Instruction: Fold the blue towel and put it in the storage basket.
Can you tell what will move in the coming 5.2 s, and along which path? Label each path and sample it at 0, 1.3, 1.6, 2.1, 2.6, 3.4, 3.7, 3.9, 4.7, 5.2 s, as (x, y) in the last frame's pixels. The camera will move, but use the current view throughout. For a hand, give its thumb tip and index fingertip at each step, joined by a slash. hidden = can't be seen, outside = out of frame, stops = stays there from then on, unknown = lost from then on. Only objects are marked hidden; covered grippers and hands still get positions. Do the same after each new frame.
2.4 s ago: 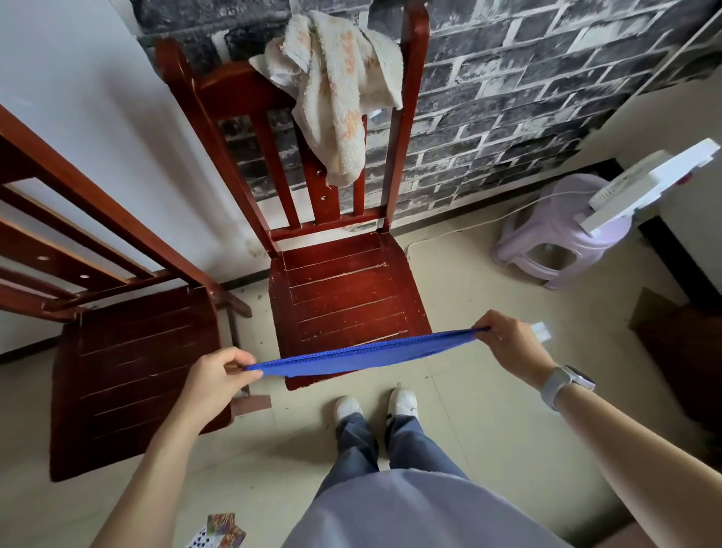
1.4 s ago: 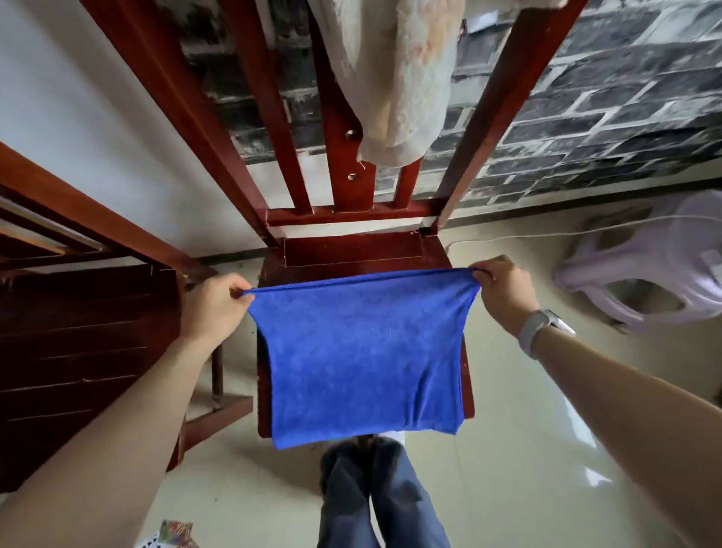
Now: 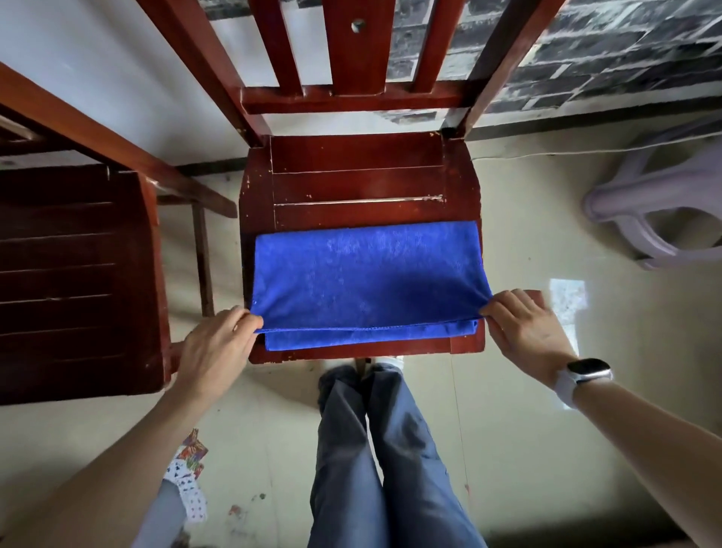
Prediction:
blue towel: (368, 282) (369, 286) (369, 286) (370, 287) (364, 286) (313, 296) (306, 295) (311, 296) (317, 293) (311, 297)
left hand: (248, 328)/(252, 327) (349, 309)/(318, 243) (333, 309)/(289, 254) (324, 323)/(304, 292) (315, 322)/(307, 291) (272, 322)/(276, 317) (261, 319)/(256, 316) (267, 323)/(268, 325) (299, 318)/(300, 280) (272, 252)/(266, 251)
right hand: (495, 313)/(487, 309) (398, 278)/(396, 243) (466, 265)/(474, 236) (465, 284)/(466, 290) (437, 270)/(434, 262) (305, 252)/(308, 237) (287, 246)/(292, 230) (289, 251)/(293, 231) (349, 343)/(333, 331) (339, 257)/(323, 256)

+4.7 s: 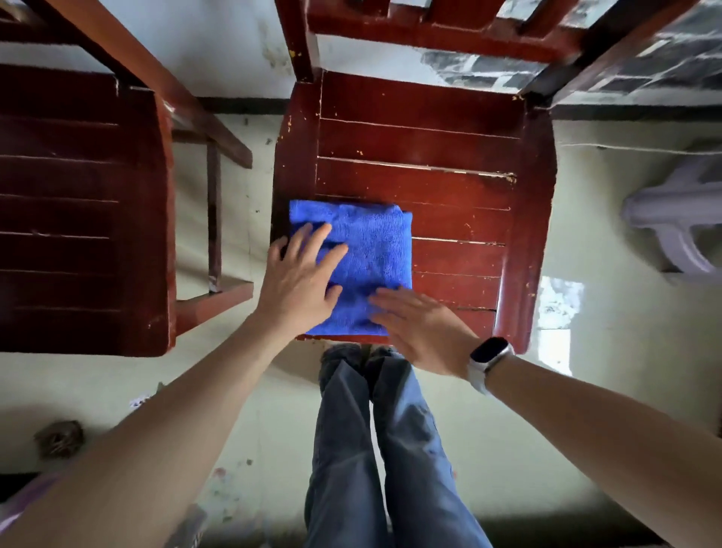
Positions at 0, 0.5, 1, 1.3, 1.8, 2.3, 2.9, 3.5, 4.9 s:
blue towel: (354, 268) (350, 272) (423, 267) (419, 270) (419, 269) (425, 266) (352, 264) stops
left hand: (331, 293)/(336, 250) (314, 214)/(306, 211) (511, 241)/(517, 236) (408, 275)/(408, 233) (419, 296)/(441, 215) (389, 308)/(391, 250) (319, 263)/(307, 286) (310, 289)/(301, 293) (296, 202)/(290, 198)
right hand: (389, 330)/(371, 314) (395, 230)/(375, 226) (568, 233)/(523, 253) (530, 246)/(526, 247) (523, 251)/(525, 263) (513, 244)/(507, 220) (335, 229)/(328, 219) (345, 205)/(351, 194) (347, 324)/(328, 291)

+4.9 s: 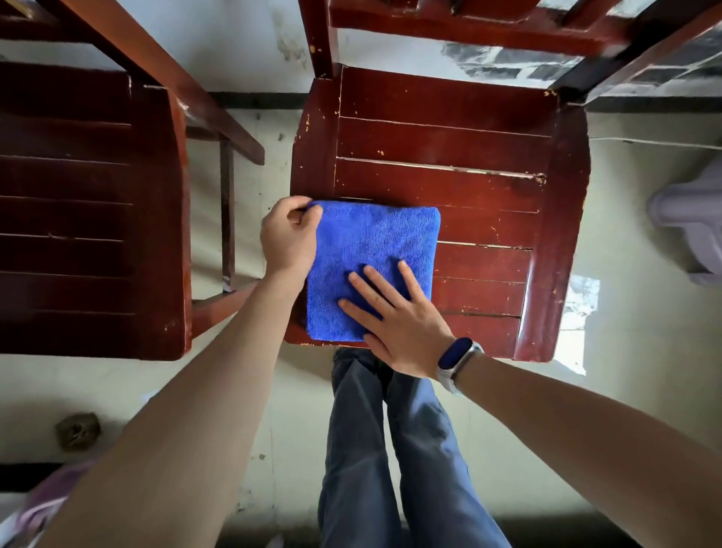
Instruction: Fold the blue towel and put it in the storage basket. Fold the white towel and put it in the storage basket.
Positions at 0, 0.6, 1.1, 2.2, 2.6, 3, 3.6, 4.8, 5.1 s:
blue towel: (371, 269) (370, 274) (370, 274) outside outside hidden hidden outside outside
left hand: (315, 205)/(308, 200) (353, 319)/(358, 275) (315, 259)/(298, 250) (665, 275)/(627, 261) outside unknown
right hand: (367, 331)/(347, 296) (416, 371)/(400, 355) (417, 266)/(429, 263) outside outside unknown

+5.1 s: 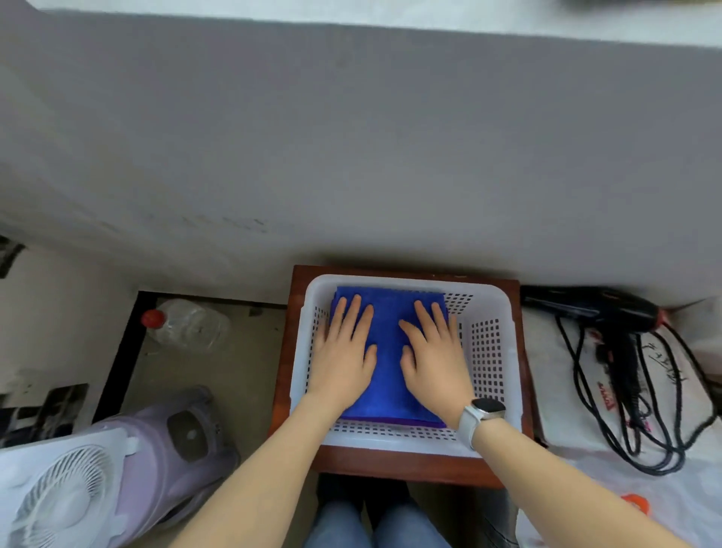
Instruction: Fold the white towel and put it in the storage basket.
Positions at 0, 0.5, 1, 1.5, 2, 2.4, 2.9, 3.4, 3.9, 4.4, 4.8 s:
left hand: (373, 338)/(365, 300) (113, 467)/(102, 433) unknown
right hand: (405, 342)/(403, 314) (200, 406)/(195, 390) unknown

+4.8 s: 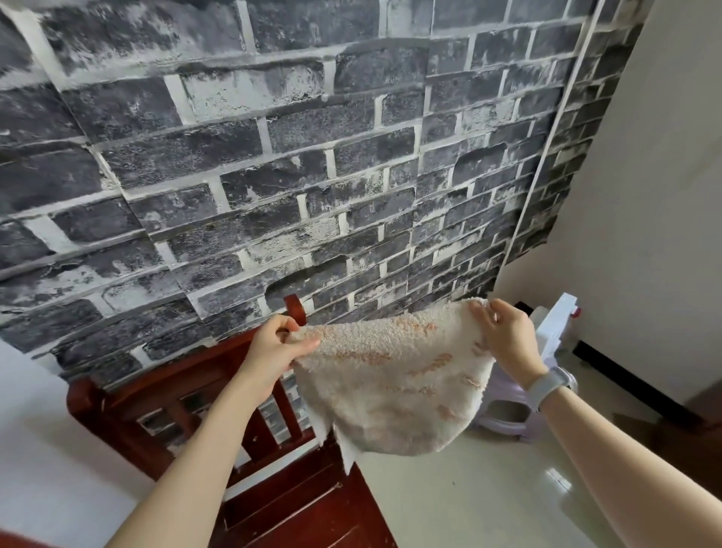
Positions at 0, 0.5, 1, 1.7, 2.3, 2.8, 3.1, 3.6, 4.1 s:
white towel with orange leaf pattern: (393, 379) (369, 465) outside outside outside (301, 541) outside stops
left hand: (321, 343)/(302, 332) (295, 488)/(292, 488) outside outside outside outside outside outside outside
right hand: (470, 300)/(481, 326) (444, 437)/(439, 434) (415, 546)/(419, 545) outside outside (363, 503)/(358, 507) outside outside outside

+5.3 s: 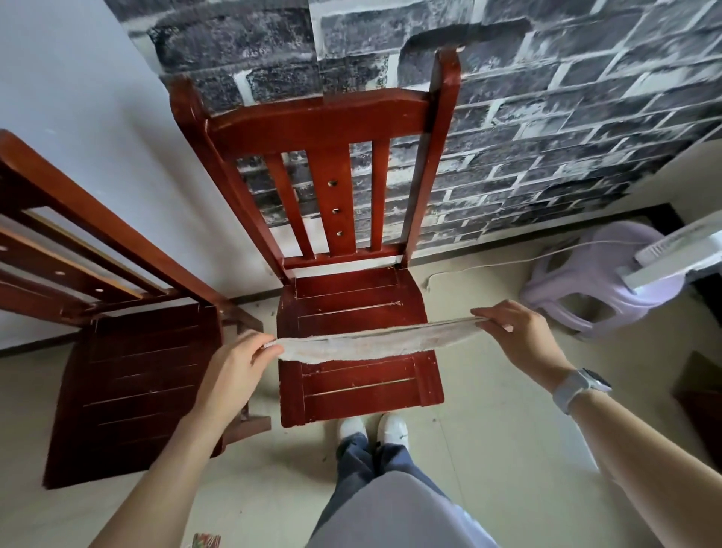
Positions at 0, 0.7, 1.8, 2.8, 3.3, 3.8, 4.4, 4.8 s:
white towel with orange leaf pattern: (376, 341) (372, 398) (359, 325) (363, 358) stops
left hand: (275, 352)/(274, 342) (275, 371)/(281, 365) (288, 286)/(289, 283) (296, 389)/(297, 393) (340, 373)/(334, 352) (351, 376)/(338, 328) (346, 351)/(334, 323) (346, 372)/(337, 342)
right hand: (480, 322)/(473, 313) (463, 341)/(457, 342) (421, 269)/(418, 267) (437, 384)/(432, 382) (391, 371)/(390, 356) (377, 365)/(375, 338) (403, 338)/(400, 320) (421, 345)/(426, 350)

